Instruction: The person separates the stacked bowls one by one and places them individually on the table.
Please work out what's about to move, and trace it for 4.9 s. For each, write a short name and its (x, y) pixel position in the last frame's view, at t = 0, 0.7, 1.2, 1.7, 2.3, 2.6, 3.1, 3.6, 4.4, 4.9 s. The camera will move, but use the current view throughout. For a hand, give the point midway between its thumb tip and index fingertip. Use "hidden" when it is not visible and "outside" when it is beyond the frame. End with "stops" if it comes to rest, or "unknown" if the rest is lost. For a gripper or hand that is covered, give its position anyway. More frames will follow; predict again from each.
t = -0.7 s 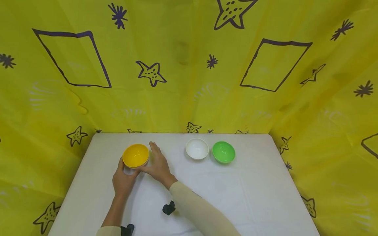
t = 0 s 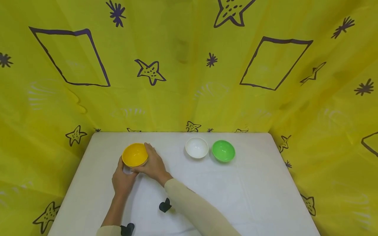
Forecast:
yellow bowl: (135, 155) (134, 155) (135, 155) (136, 155) (141, 150) (146, 146) (156, 144) (165, 144) (168, 148) (168, 149)
white bowl: hidden hidden hidden hidden (132, 162) (135, 158) (137, 157) stops
right hand: (140, 156) (140, 155) (141, 155) (141, 154) (147, 150) (153, 147) (162, 145) (170, 146) (173, 149) unknown

